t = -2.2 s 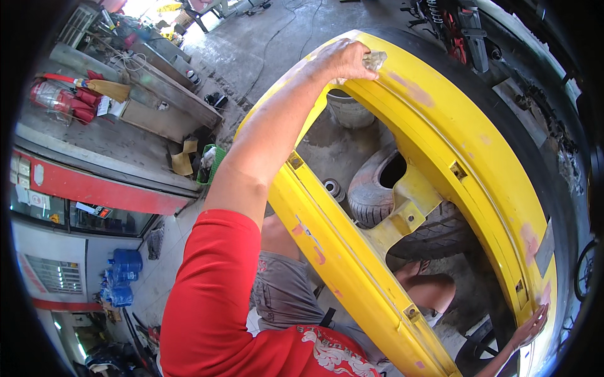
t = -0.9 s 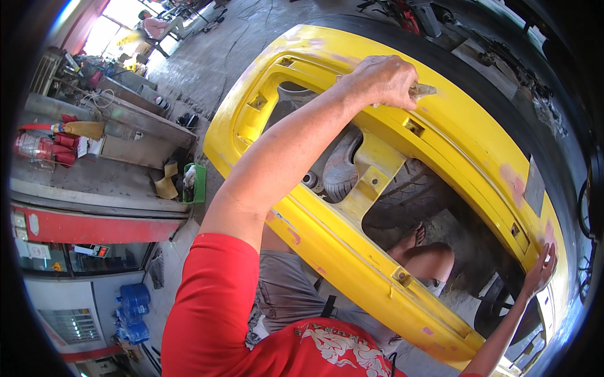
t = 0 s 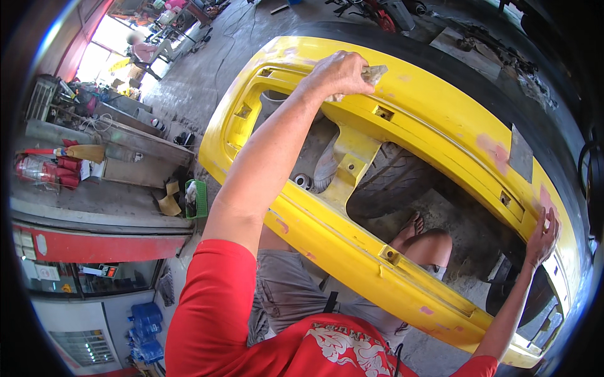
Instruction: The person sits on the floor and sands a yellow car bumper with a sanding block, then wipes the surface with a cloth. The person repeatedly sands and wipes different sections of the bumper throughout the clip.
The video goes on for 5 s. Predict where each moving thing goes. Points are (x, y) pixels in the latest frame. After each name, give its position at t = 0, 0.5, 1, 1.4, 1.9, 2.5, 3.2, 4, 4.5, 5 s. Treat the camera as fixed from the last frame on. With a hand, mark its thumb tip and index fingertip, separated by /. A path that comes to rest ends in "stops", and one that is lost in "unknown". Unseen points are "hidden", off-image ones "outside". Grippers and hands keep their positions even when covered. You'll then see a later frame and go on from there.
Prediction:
crumpled beige cloth: (370, 75) (353, 70) (351, 67) (356, 69) (338, 63) (461, 151) (405, 89) (352, 68) (338, 64) (356, 68)
left hand: (366, 89)/(359, 80) (351, 84)/(342, 70) (353, 82)/(344, 70) (356, 83)/(346, 70) (344, 79)/(335, 66) (482, 159)/(485, 158) (395, 97)/(386, 86) (357, 84)/(348, 71) (347, 82)/(337, 70) (357, 84)/(348, 72)

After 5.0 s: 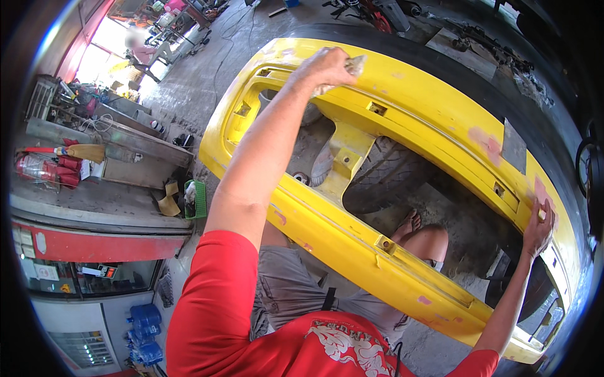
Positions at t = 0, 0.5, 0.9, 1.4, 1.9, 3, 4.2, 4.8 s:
crumpled beige cloth: (351, 67) (366, 71) (357, 68) (358, 69) (353, 69) (370, 97) (351, 72) (338, 65)
left hand: (352, 82)/(343, 71) (362, 87)/(353, 74) (356, 83)/(346, 69) (354, 84)/(346, 70) (353, 84)/(344, 69) (383, 116)/(391, 105) (348, 84)/(338, 80) (341, 75)/(336, 71)

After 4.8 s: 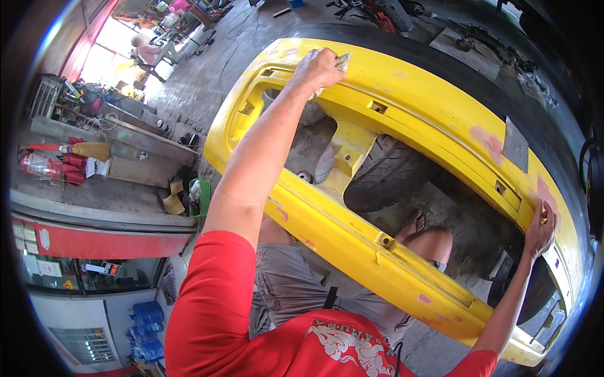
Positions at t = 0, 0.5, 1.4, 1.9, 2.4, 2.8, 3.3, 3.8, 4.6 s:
crumpled beige cloth: (340, 64) (355, 68) (358, 68) (370, 74) (370, 75) (384, 81) (373, 74) (370, 72) (383, 109)
left hand: (343, 75)/(338, 70) (355, 79)/(348, 76) (353, 81)/(349, 72) (363, 85)/(356, 80) (362, 84)/(356, 78) (376, 89)/(370, 81) (367, 86)/(359, 76) (379, 85)/(369, 85) (417, 125)/(412, 128)

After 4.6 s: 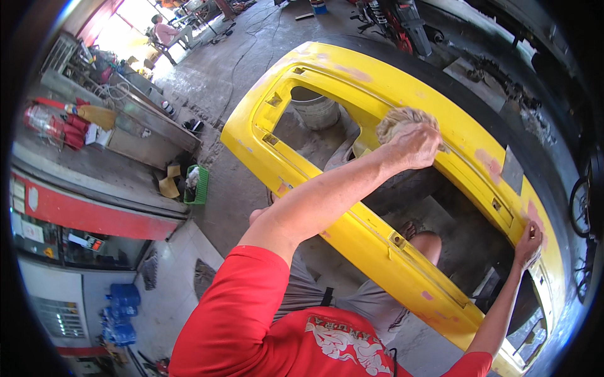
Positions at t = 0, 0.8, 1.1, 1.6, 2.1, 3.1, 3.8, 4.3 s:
crumpled beige cloth: (404, 123) (249, 135) (270, 129) (400, 89) (470, 153) (487, 187) (406, 120) (406, 122)
left hand: (432, 141)/(426, 143) (233, 124)/(239, 120) (251, 113)/(259, 108) (398, 101)/(397, 85) (465, 167)/(472, 156) (478, 197)/(487, 189) (395, 125)/(398, 112) (395, 126)/(399, 111)
right hand: (531, 222)/(532, 222) (387, 94)/(390, 96) (444, 135)/(446, 136) (498, 193)/(501, 195) (535, 235)/(537, 232) (513, 214)/(517, 220) (535, 247)/(536, 248) (526, 229)/(526, 229)

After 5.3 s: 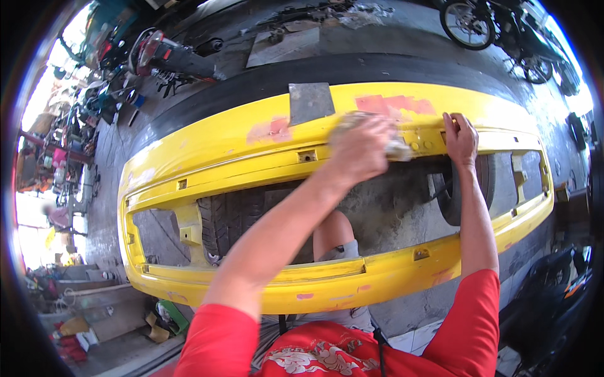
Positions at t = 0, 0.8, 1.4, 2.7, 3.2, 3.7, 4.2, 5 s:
crumpled beige cloth: (373, 137) (195, 177) (140, 189) (141, 197) stops
left hand: (379, 149)/(392, 130) (214, 172)/(210, 161) (154, 186)/(149, 179) (188, 162)/(183, 166) (189, 160)/(183, 163) stops
right hand: (446, 116)/(452, 121) (457, 113)/(460, 115) (262, 146)/(262, 142) (408, 110)/(406, 100) (405, 107)/(405, 99) stops

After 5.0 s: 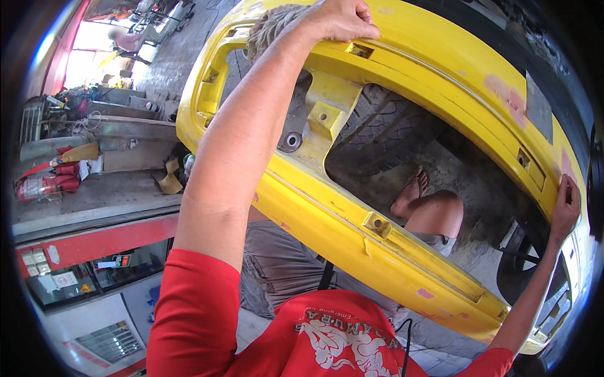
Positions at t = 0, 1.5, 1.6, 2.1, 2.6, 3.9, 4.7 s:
left hand: (369, 31)/(361, 28) (372, 33)/(362, 29) (370, 32)/(362, 29) (373, 34)/(366, 28) (374, 37)/(368, 28) (369, 31)/(368, 28) (331, 12)/outside
right hand: (566, 181)/(568, 176) (564, 179)/(566, 175) (564, 179)/(565, 175) (549, 160)/(553, 154) (410, 96)/(444, 50) stops

